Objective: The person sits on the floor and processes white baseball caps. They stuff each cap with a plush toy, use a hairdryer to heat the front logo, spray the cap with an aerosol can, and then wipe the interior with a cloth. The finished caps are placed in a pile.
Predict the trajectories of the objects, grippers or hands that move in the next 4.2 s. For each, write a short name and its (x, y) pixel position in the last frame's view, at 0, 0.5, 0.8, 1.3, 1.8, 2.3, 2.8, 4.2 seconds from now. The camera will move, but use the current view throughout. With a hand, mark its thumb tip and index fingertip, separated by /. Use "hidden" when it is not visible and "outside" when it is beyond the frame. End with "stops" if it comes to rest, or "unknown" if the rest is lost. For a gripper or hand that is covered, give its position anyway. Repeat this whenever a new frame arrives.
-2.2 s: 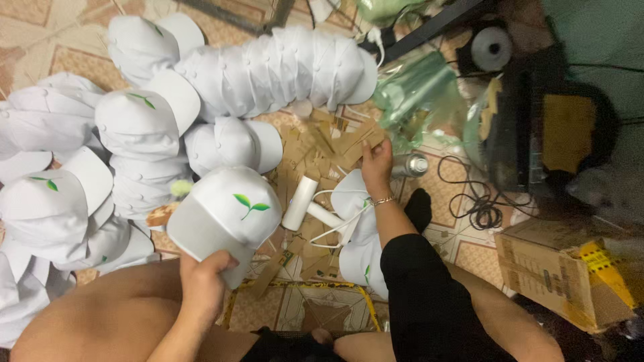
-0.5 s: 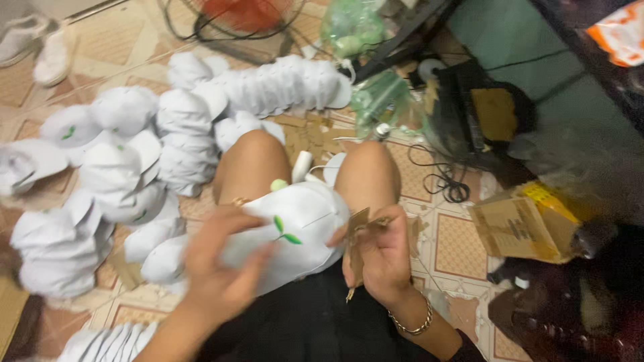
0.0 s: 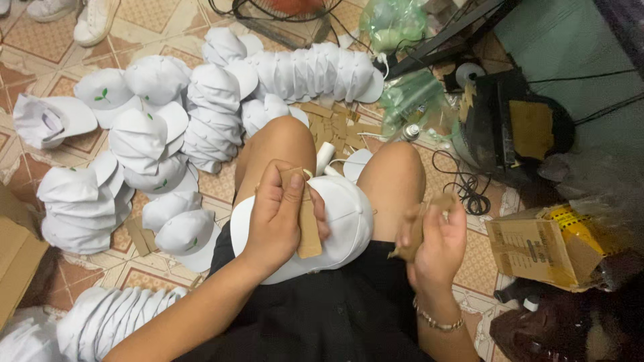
white cap with green sprout logo: (327, 223) (327, 223) (327, 223) (327, 223) (327, 223) (331, 207) (406, 218) (386, 166)
brown cardboard strip: (305, 216) (315, 199) (335, 235) (341, 278) (335, 226) (370, 214) hidden hidden
watermelon plush toy: (316, 174) (305, 173) (299, 172) (299, 172) (299, 172) (292, 165) hidden hidden
brown patterned cloth: hidden (262, 184) (262, 184) (262, 184) (263, 182) (265, 180) (371, 256) hidden
left hand: (299, 177)/(306, 178) (322, 194)/(327, 164) (341, 232)/(349, 197) (338, 255)/(364, 229) (310, 207)/(312, 192) (305, 234)/(307, 198) (368, 277)/(399, 224) (379, 221)/(385, 208)
right hand: (434, 211)/(435, 199) (348, 213)/(336, 205) (342, 229)/(333, 222) (361, 219)/(352, 204) (354, 243)/(342, 216) (339, 262)/(353, 220) (441, 227)/(425, 215) (415, 230)/(404, 203)

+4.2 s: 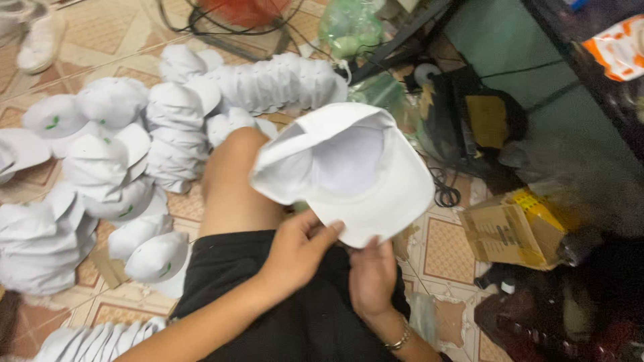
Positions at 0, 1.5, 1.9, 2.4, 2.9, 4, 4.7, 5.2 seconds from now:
white cap with green sprout logo: (344, 171) (344, 237) (324, 198) (317, 196) (314, 216) (304, 218) (236, 231) (129, 185)
brown cardboard strip: hidden (315, 250) (316, 212) (315, 215) (307, 217) hidden hidden hidden
left hand: (342, 226)/(347, 212) (277, 259)/(272, 262) (285, 228)/(279, 236) (285, 186)/(273, 181) (268, 214)/(279, 200) (340, 268)/(324, 209) (221, 236)/(240, 223) (51, 182)/(75, 160)
right hand: (379, 229)/(366, 204) (325, 259)/(326, 240) (326, 234)/(322, 208) (356, 196)/(366, 176) (365, 212)/(345, 205) (342, 213)/(355, 195) (277, 257)/(282, 239) (353, 199)/(348, 188)

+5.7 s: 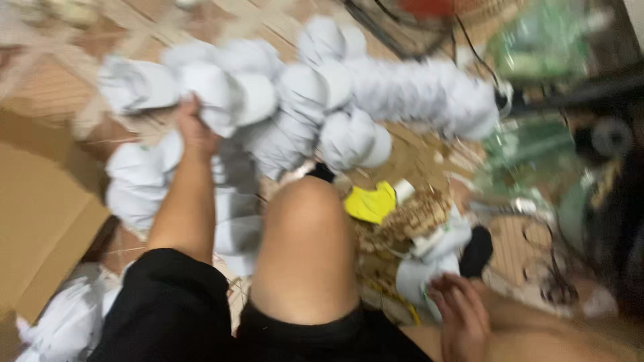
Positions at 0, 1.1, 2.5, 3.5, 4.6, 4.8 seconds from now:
white cap with green sprout logo: (226, 98) (249, 113) stops
watermelon plush toy: hidden (394, 243) (410, 251) (434, 244) outside (512, 310)
left hand: (197, 91)/(198, 83) (361, 182)/(360, 150) (422, 268)/(434, 208) (441, 250)/(456, 202) outside/(542, 330) (523, 309)/(519, 264)
right hand: (458, 292)/(449, 277) (420, 235)/(457, 238) (414, 257)/(418, 241) (429, 291)/(444, 289) (403, 358)/(404, 358) (406, 341)/(406, 343)

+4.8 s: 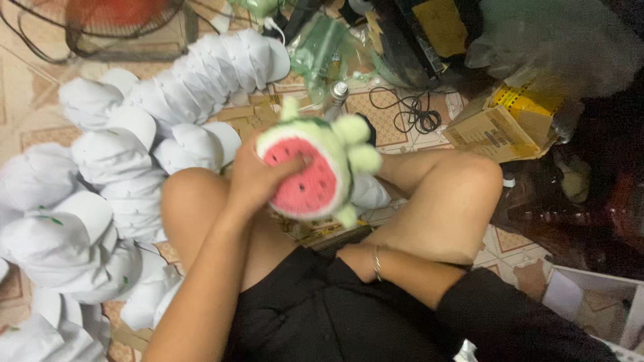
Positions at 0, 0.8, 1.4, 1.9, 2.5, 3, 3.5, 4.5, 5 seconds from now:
white cap with green sprout logo: hidden (322, 152) (365, 127) (307, 245) (298, 277) (243, 240) (269, 295) (272, 285) (268, 280)
watermelon plush toy: (307, 169) (254, 165) (312, 221) (334, 246) (370, 289) (339, 240) (324, 226) (313, 244) (310, 248)
left hand: (305, 162)/(289, 138) (252, 166)/(230, 150) (324, 204)/(326, 190) (278, 219)/(272, 190) (243, 284)/(237, 256) (218, 269)/(200, 251) (274, 280)/(270, 258) (271, 280)/(267, 266) (266, 277)/(260, 264)
right hand: (332, 250)/(337, 251) (318, 165)/(323, 164) (369, 114)/(365, 114) (364, 264)/(326, 255) (377, 227)/(377, 219) (348, 266)/(348, 216) (348, 261)/(341, 224) (317, 288)/(312, 233) (326, 278)/(296, 256)

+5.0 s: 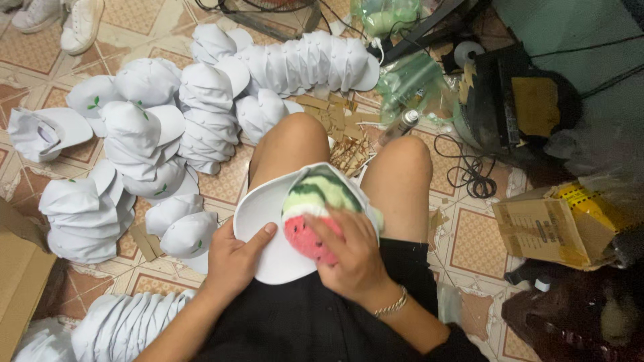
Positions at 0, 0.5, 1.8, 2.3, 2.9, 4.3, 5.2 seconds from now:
white cap with green sprout logo: (274, 223) (282, 218) (297, 86) (272, 76) (278, 77) (294, 236) (291, 242)
watermelon plush toy: (320, 219) (324, 201) (330, 71) (305, 60) (309, 50) hidden hidden
brown patterned cloth: (347, 154) (347, 154) hidden hidden (327, 146) (375, 249) (359, 270)
yellow and grey cloth: hidden hidden hidden hidden (359, 120) (354, 174) (341, 197)
left hand: (272, 228)/(271, 218) (277, 225)/(282, 217) (299, 84)/(298, 86) (275, 78)/(271, 79) (273, 79)/(271, 76) (292, 236)/(292, 211) (290, 235)/(293, 220)
right hand: (323, 254)/(307, 214) (314, 225)/(325, 162) (294, 186)/(299, 186) (299, 174)/(302, 172) (362, 123)/(365, 128) (313, 237)/(314, 227) (327, 256)/(322, 208)

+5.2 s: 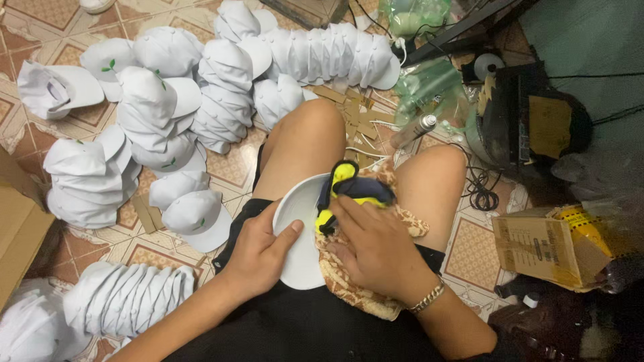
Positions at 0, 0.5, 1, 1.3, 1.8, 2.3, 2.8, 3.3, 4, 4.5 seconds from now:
white cap with green sprout logo: (300, 229) (362, 199) (345, 201) (326, 188) (295, 184) (319, 188) (325, 183) (307, 182) (318, 186) (341, 200)
brown patterned cloth: (367, 266) (374, 202) (378, 159) (378, 177) (343, 222) (360, 194) (374, 210) (353, 220) (344, 230) hidden
yellow and grey cloth: (352, 193) (410, 181) (386, 174) (367, 163) (335, 162) (365, 169) (378, 170) (354, 169) (364, 179) hidden
left hand: (300, 222)/(304, 208) (369, 281)/(369, 209) (347, 271)/(342, 197) (321, 252)/(319, 179) (320, 234)/(285, 169) (325, 249)/(313, 187) (329, 247)/(322, 185) (315, 233)/(303, 182) (310, 232)/(305, 186) (328, 258)/(351, 207)
right hand: (333, 249)/(335, 200) (364, 225)/(377, 211) (347, 235)/(361, 198) (330, 219)/(338, 196) (341, 244)/(344, 216) (321, 215)/(326, 208) (325, 214)/(328, 190) (357, 249)/(354, 236) (343, 256)/(345, 229) (329, 245)/(340, 219)

